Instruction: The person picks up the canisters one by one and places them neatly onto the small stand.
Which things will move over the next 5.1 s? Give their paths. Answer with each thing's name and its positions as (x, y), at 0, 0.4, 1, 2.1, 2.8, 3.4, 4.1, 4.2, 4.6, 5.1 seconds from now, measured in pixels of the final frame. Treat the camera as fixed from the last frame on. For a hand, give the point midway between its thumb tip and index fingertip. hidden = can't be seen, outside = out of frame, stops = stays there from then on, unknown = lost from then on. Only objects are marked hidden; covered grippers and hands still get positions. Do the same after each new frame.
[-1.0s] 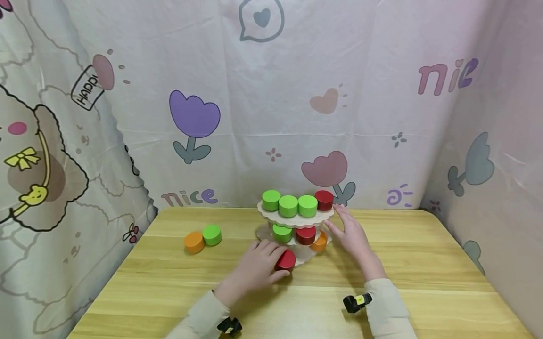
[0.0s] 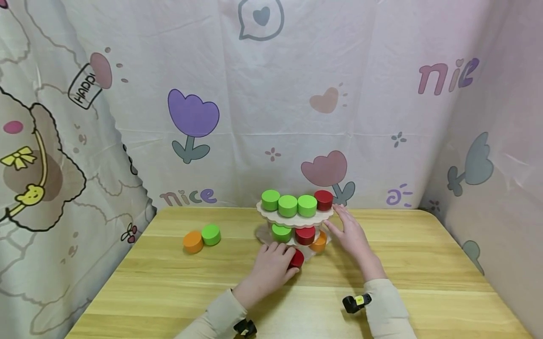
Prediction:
left hand: (292, 262) (291, 263) (289, 260) (289, 271) (287, 267) (255, 253) (217, 235) (213, 233) (198, 232) (190, 240)

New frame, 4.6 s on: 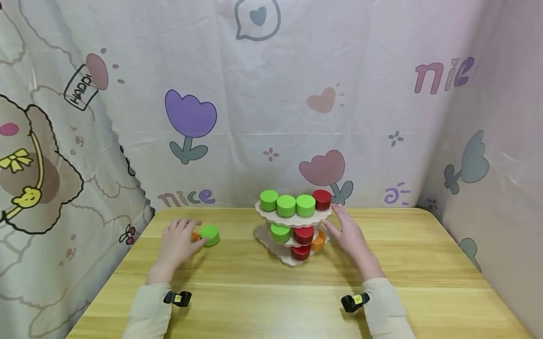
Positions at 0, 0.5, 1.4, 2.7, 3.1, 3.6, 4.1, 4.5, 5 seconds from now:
orange round canister: (194, 238) (194, 238) (191, 241) (234, 240) (253, 246) (271, 255) (277, 255) stops
left hand: (196, 233) (188, 241) (186, 241) (230, 241) (250, 248) (269, 257) (275, 259) (273, 258) (269, 259)

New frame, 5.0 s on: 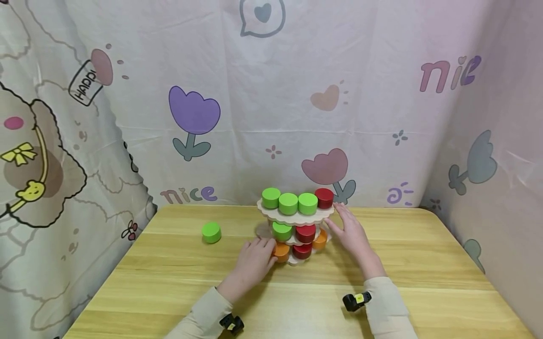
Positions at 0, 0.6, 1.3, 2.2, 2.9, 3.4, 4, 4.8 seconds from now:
green round canister: (211, 233) (211, 233) (211, 233) hidden (212, 231) (217, 232) (236, 234) (261, 237)
left hand: (271, 257) (269, 260) (265, 256) (228, 232) (206, 230) (210, 232) (232, 234) (257, 236)

